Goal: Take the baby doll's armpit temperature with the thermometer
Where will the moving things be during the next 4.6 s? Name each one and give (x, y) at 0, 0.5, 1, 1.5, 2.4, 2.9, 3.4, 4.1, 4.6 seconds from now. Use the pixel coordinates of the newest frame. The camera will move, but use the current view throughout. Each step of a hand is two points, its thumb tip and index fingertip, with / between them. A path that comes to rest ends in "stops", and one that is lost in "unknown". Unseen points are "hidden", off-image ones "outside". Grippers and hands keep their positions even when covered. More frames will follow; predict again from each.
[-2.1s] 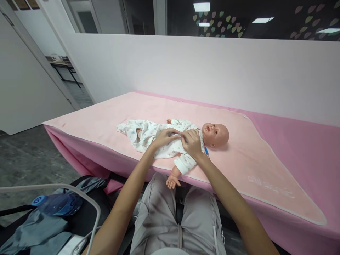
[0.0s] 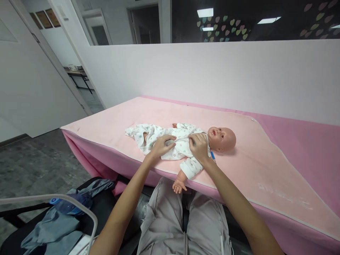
thermometer with blue end: (213, 156) (213, 156) (215, 159) (225, 164) hidden hidden hidden hidden hidden
left hand: (175, 143)/(177, 140) (175, 140)/(176, 140) (177, 127)/(174, 129) (199, 140)/(201, 134) (190, 123)/(192, 126) (192, 124)/(188, 126) (192, 124)/(187, 130) stops
right hand: (192, 139)/(188, 139) (192, 139)/(188, 139) (213, 159)/(213, 157) (234, 173)/(234, 172) (196, 129)/(195, 129) (197, 135)/(194, 131) (216, 125)/(214, 128) (219, 127)/(219, 133) (225, 125)/(222, 127)

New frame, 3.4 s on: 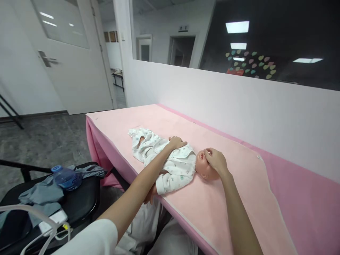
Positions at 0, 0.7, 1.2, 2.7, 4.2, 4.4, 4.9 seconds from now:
right hand: (205, 150)/(204, 153) (209, 154)/(209, 159) (214, 153)/(212, 154) (226, 157)/(225, 153) (211, 156)/(212, 153) (217, 157)/(215, 156) (218, 162)/(211, 158)

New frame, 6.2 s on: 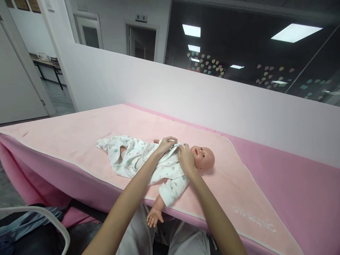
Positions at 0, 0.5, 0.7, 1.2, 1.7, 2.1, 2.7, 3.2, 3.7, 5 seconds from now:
thermometer with blue end: hidden (182, 145) (191, 139) (182, 133) (180, 134) (184, 134) (205, 188) (203, 182) (201, 177) (201, 177)
left hand: (178, 142)/(177, 141) (179, 144)/(179, 142) (182, 147)/(182, 147) (172, 135)/(171, 134) (169, 135)/(169, 132) (173, 136)/(172, 134) (186, 155)/(185, 155) (185, 154)/(184, 153) (184, 156)/(184, 154) (182, 160)/(185, 154)
right hand: (181, 150)/(178, 149) (190, 146)/(185, 146) (203, 133)/(197, 132) (194, 134)/(192, 131) (193, 138)/(191, 135) (199, 135)/(194, 134) (215, 200)/(211, 200) (183, 159)/(181, 159) stops

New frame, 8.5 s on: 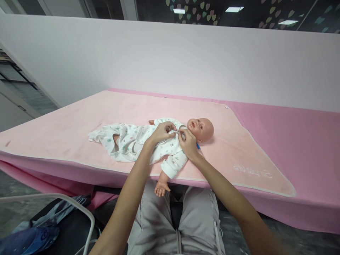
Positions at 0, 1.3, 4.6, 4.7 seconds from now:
right hand: (180, 133)/(178, 131) (180, 134)/(178, 133) (166, 139)/(163, 137) (166, 138)/(163, 137)

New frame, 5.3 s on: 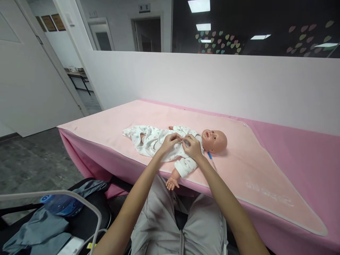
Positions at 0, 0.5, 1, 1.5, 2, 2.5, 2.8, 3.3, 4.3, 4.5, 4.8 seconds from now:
left hand: (179, 140)/(181, 140) (180, 143)/(182, 139) (181, 144)/(182, 135) (180, 143)/(181, 135) (180, 143)/(181, 133) (180, 143)/(183, 136) (179, 143)/(181, 135) (177, 139)/(179, 135) (169, 146)/(171, 143) (168, 146)/(170, 143) (166, 144)/(169, 144)
right hand: (184, 142)/(181, 141) (184, 141)/(181, 141) (184, 142)/(181, 142) (185, 142)/(182, 142) (185, 141)/(183, 142) (185, 142)/(183, 142) (185, 141)/(183, 141) (182, 142)/(181, 138) (174, 143)/(175, 143) stops

